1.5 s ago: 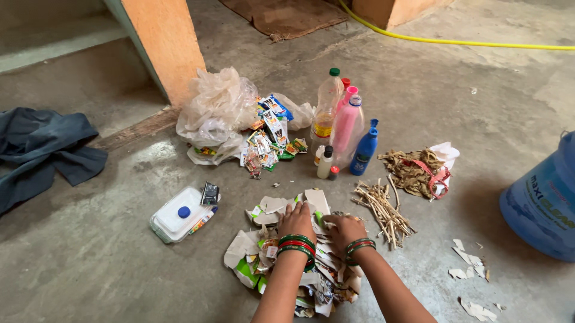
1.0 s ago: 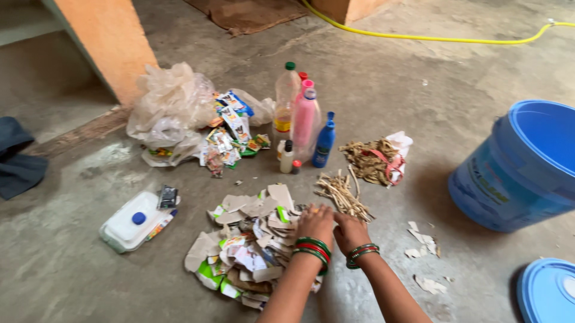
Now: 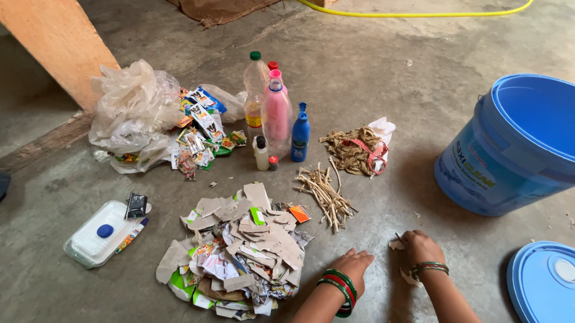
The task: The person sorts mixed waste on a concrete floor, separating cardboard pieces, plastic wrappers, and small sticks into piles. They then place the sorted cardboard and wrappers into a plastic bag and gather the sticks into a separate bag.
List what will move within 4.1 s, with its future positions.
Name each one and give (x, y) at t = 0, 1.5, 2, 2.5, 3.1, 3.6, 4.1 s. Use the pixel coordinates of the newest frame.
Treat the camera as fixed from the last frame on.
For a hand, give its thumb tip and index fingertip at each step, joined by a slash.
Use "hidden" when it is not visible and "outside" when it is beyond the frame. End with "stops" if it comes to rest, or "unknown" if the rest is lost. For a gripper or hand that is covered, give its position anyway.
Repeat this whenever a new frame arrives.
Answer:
small cardboard scrap: (392, 248) (392, 248) (391, 247) (347, 229) hidden hidden hidden
left hand: (353, 275)/(372, 257) (278, 229)/(286, 204) (366, 272)/(372, 253) (309, 223)/(313, 204) (291, 222)/(289, 206) (382, 281)/(385, 267) (365, 266)/(367, 253)
right hand: (407, 243)/(405, 241) (304, 228)/(291, 213) (394, 259)/(384, 240) (346, 230)/(349, 225) (316, 227)/(307, 220) (418, 276)/(420, 266) (410, 266)/(410, 267)

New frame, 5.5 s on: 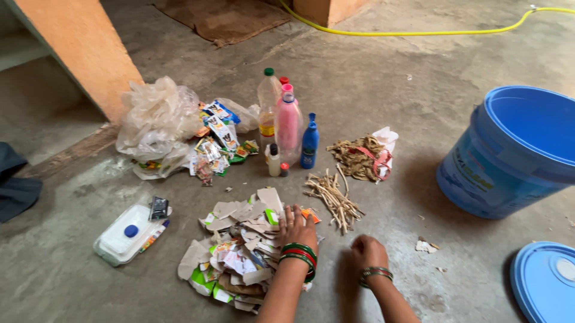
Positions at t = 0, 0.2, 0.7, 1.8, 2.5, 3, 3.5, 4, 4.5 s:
small white cardboard scrap: (426, 246) (426, 246) (426, 246) (426, 246) (426, 246) (415, 251) (419, 254) (416, 257) hidden
left hand: (311, 237)/(307, 215) (282, 224)/(274, 202) (358, 242)/(360, 223) (349, 235)/(347, 219) (324, 231)/(327, 212) (380, 267)/(387, 256) (370, 265)/(379, 253) (366, 266)/(373, 254) (305, 230)/(300, 212)
right hand: (356, 247)/(356, 245) (306, 222)/(305, 220) (361, 235)/(358, 225) (380, 236)/(382, 230) (360, 235)/(353, 224) (419, 252)/(421, 251) (436, 255)/(441, 250) (421, 256)/(423, 251) (340, 216)/(339, 211)

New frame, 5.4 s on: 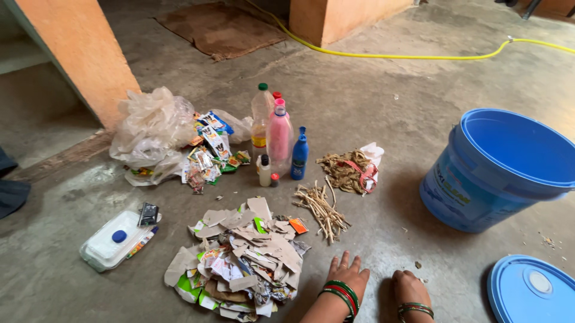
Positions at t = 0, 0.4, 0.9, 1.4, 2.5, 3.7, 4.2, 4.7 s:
translucent white plastic bag: hidden hidden hidden (156, 114) (194, 136) (213, 137) (205, 144) (188, 135)
left hand: (360, 281)/(366, 269) (335, 247)/(341, 234) (199, 179)/(201, 177) (155, 189)/(159, 175) (154, 126)/(127, 108) (153, 117)/(160, 87) (142, 138)/(150, 116) (116, 133)/(123, 96)
right hand: (399, 285)/(394, 280) (366, 253)/(367, 251) (258, 196)/(259, 193) (207, 157)/(202, 144) (205, 126)/(197, 114) (229, 168)/(238, 133) (210, 159)/(230, 124) (209, 166)/(222, 137)

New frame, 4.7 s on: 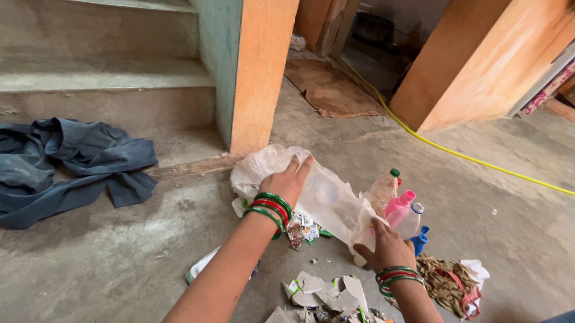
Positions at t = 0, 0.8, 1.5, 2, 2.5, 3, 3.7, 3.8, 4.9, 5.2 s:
translucent white plastic bag: (331, 202) (303, 242) (312, 266) (304, 251) (321, 270) (331, 257) (331, 216) (336, 218) (364, 277) (331, 267)
pile of torn cardboard pieces: (328, 302) (328, 302) (328, 302) outside outside outside stops
bunch of cardboard and paper scraps: hidden hidden hidden hidden outside (425, 299) (380, 273) (384, 271) (367, 272) hidden
left hand: (288, 188)/(308, 157) (306, 205)/(321, 179) (315, 243)/(341, 214) (297, 206)/(316, 183) (331, 238)/(345, 206) (347, 246)/(364, 210) (360, 263)/(389, 237) (360, 267)/(387, 238) (365, 248)/(380, 201) (338, 227)/(339, 190)
right hand: (354, 247)/(372, 220) (342, 258)/(344, 235) outside/(353, 315) outside/(347, 322) outside/(379, 319) (443, 310)/(441, 286) (395, 259)/(379, 253) (402, 258)/(385, 251) (357, 279)/(371, 247) (355, 288)/(359, 272)

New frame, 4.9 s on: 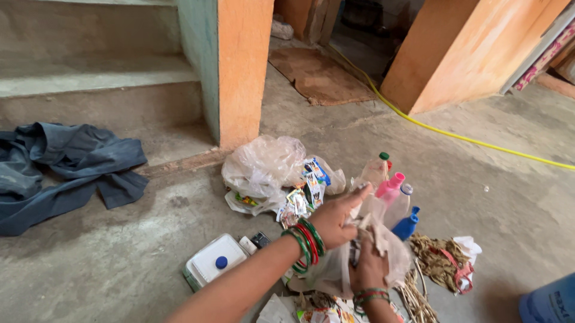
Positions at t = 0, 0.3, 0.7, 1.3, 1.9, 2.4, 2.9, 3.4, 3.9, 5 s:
translucent white plastic bag: (355, 256) (324, 249) (332, 256) (335, 254) (319, 255) (314, 254) (338, 257) (331, 249) (333, 256) (311, 258)
pile of torn cardboard pieces: (314, 310) (314, 310) outside outside (317, 315) (317, 315) (317, 315) outside outside (312, 313)
bunch of cardboard scraps with orange carton: hidden hidden hidden (344, 322) (410, 226) (340, 241) (353, 256) hidden hidden hidden
bunch of green and brown cardboard scraps: hidden hidden hidden hidden hidden hidden hidden hidden (302, 321) (393, 210)
left hand: (353, 227)/(366, 181) (329, 209)/(329, 174) (331, 217)/(331, 182) (329, 231)/(346, 197) (329, 233)/(337, 194) (327, 234)/(339, 193) (332, 228)/(342, 190) (313, 201)/(322, 175) (324, 219)/(337, 195) (321, 199)/(326, 206)
right hand: (350, 258)/(363, 227) (347, 267)/(352, 252) outside/(319, 308) outside/(352, 307) (417, 250)/(426, 227) (341, 250)/(341, 230) (311, 250)/(305, 235) outside/(312, 304) outside/(311, 307) (386, 227)/(387, 212)

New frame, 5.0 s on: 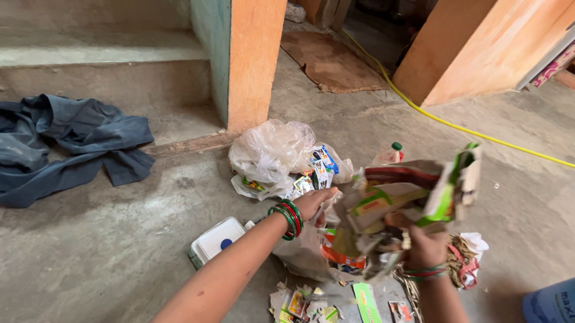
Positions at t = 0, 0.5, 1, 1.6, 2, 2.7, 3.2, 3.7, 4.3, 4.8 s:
translucent white plastic bag: (319, 249) (313, 252) (331, 252) (320, 243) (314, 242) (458, 288) outside outside outside outside
bunch of green and brown cardboard scraps: (409, 205) (350, 222) hidden hidden hidden hidden hidden hidden hidden hidden
left hand: (333, 190)/(336, 198) (327, 187)/(338, 179) (370, 244)/(380, 217) (331, 203)/(334, 192) (323, 205)/(326, 179) (497, 245)/(517, 242) outside/(552, 311) outside outside/(468, 302) (324, 293)/(308, 260)
right hand: (401, 221)/(403, 207) (349, 243)/(353, 235) (313, 240)/(312, 224) (339, 251)/(338, 227) (316, 251)/(322, 230) outside outside outside outside (364, 315)/(383, 294)

